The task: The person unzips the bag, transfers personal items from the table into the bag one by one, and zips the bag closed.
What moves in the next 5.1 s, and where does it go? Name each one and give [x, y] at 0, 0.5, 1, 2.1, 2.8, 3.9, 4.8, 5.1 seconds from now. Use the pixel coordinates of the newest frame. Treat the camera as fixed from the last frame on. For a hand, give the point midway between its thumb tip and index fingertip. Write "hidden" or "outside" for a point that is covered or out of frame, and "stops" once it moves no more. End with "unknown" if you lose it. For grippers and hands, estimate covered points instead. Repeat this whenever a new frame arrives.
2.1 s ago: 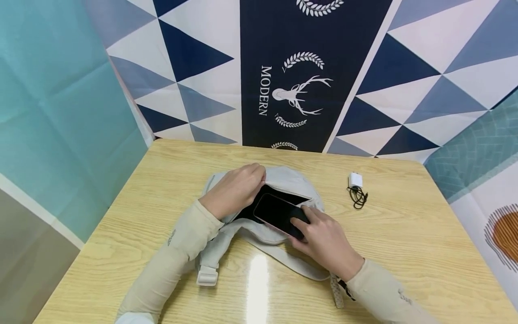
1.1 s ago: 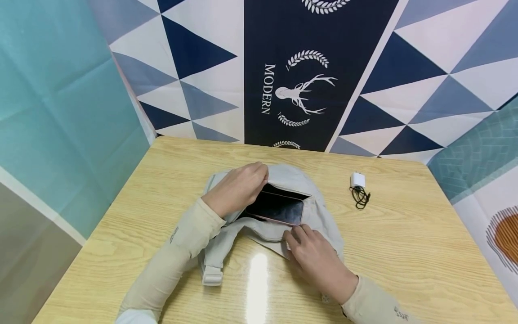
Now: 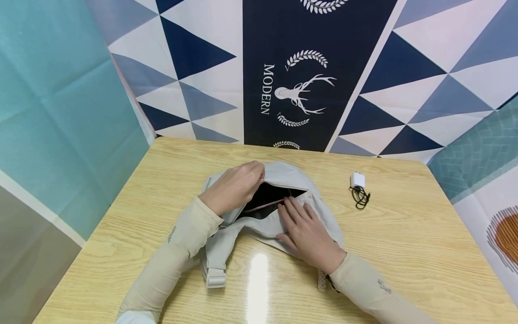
white charger with black cable: [359, 189] [359, 189] [359, 189] [360, 188] [360, 188] [358, 190] [353, 189] [346, 194]
right hand: [287, 220] [286, 224] [304, 218] [366, 192] [371, 193] [376, 199] [373, 195] [366, 199]

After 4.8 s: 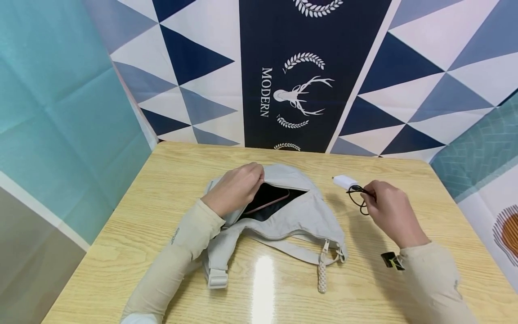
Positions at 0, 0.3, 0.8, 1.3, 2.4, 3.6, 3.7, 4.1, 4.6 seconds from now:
white charger with black cable: [352, 189] [345, 194] [313, 206] [277, 202] [259, 207] [260, 207] [261, 207] hidden hidden
right hand: [373, 195] [366, 199] [336, 209] [298, 205] [278, 224] [274, 236] [275, 234] [275, 218] [271, 225]

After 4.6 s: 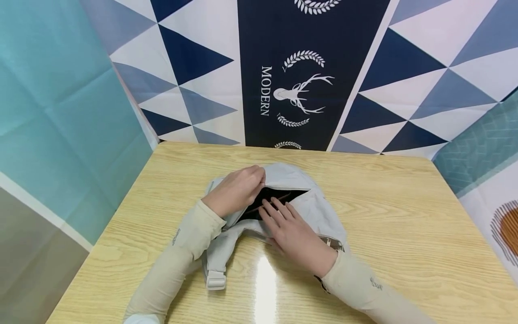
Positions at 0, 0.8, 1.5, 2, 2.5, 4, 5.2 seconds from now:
left hand: [271, 184] [256, 183] [216, 213] [221, 243] [226, 247] [225, 248] [224, 251]
right hand: [272, 225] [256, 244] [227, 232] [220, 242] [226, 240] [266, 212] [340, 187]

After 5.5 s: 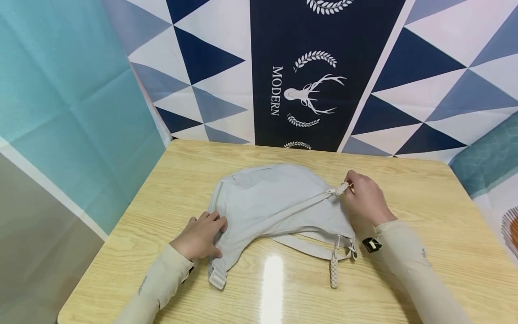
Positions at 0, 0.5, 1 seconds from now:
left hand: [230, 246] [230, 239] [226, 222]
right hand: [356, 187] [354, 185] [343, 207]

